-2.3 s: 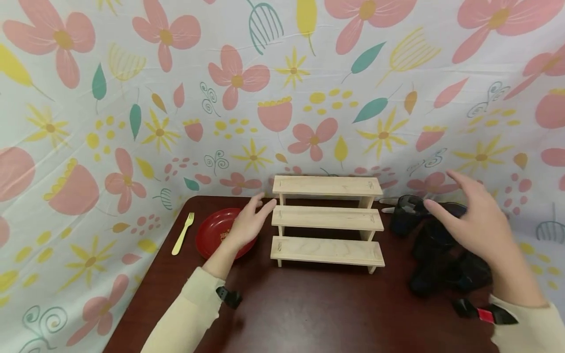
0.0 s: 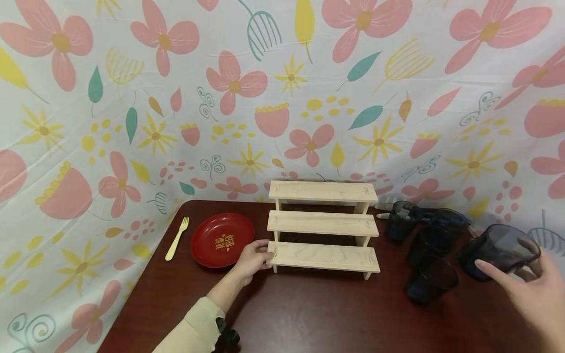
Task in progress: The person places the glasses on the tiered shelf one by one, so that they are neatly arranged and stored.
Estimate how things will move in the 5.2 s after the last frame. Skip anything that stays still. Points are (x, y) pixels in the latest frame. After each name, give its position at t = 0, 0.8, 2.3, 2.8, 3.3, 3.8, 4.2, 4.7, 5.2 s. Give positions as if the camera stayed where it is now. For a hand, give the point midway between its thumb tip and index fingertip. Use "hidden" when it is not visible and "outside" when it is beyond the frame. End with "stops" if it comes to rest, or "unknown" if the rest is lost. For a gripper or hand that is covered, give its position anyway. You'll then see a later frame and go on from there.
tall blue-gray glass: (496, 253) (413, 197) (294, 170) stops
right hand: (512, 247) (419, 192) (303, 165) (307, 165) (332, 171) (404, 199) (451, 237) (453, 263) (443, 274)

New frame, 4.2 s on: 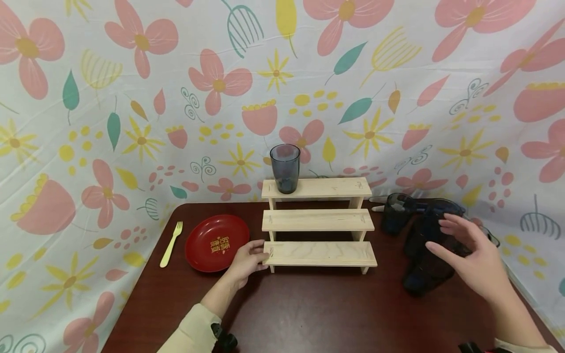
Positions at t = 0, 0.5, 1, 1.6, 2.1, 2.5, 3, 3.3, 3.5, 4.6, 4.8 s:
tall blue-gray glass: (426, 275) (426, 275) (426, 275) (426, 273) (427, 273) (426, 260) (408, 219) (387, 191) (377, 181) (349, 167) (349, 167)
right hand: (446, 228) (449, 254) (440, 265) (436, 268) (437, 266) (438, 252) (420, 217) (398, 187) (387, 176) (359, 162) (360, 163)

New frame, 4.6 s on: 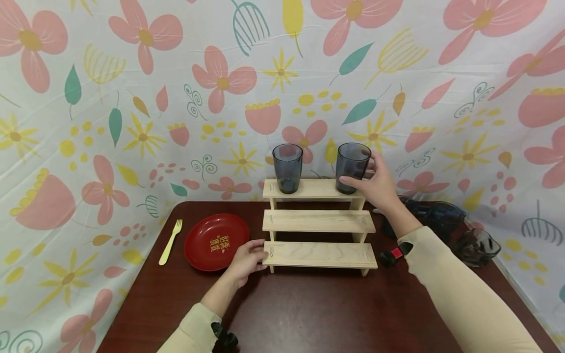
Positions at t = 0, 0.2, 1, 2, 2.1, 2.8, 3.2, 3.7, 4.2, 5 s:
short smoky gray glass: (425, 244) (425, 244) (425, 244) (425, 244) (425, 244) (430, 242) (430, 242) (432, 239) (435, 230) (388, 213)
right hand: (362, 163) (363, 164) (408, 170) (449, 221) (447, 224) (436, 237) (435, 238) (438, 236) (442, 225) (394, 211)

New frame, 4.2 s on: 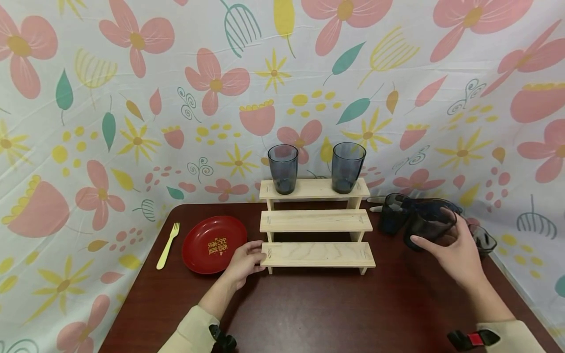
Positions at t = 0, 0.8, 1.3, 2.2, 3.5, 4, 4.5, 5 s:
short smoky gray glass: (429, 227) (383, 212) (338, 206) (291, 205) stops
right hand: (438, 222) (390, 209) (346, 202) (299, 200) (363, 199) (405, 203) (411, 205) (407, 211)

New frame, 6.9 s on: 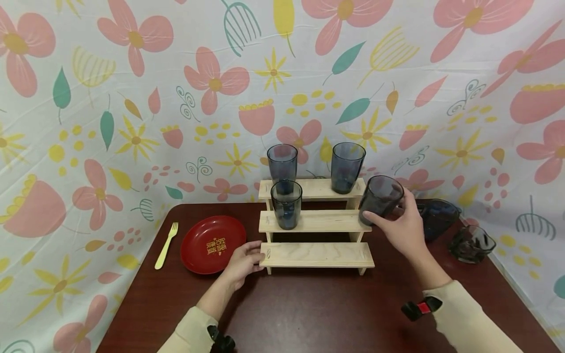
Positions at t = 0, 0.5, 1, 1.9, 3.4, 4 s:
short smoky gray glass: (380, 200) (354, 204) stops
right hand: (389, 198) (363, 200) (359, 201) (380, 204) (446, 215) (447, 216)

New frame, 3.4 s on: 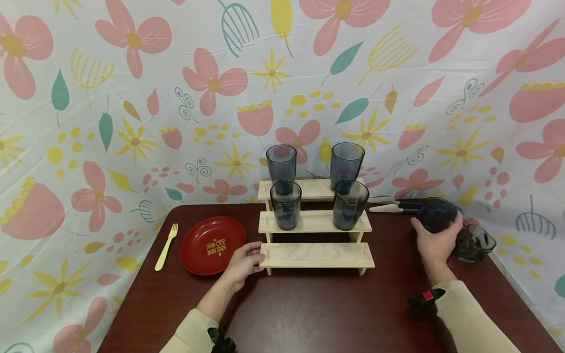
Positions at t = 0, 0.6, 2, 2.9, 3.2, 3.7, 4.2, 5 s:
short smoky gray glass: (436, 218) (436, 217) (398, 234) (334, 241) (313, 240) (293, 240) stops
right hand: (446, 214) (447, 216) (409, 233) (344, 240) (322, 238) (302, 239) (300, 240) (318, 250)

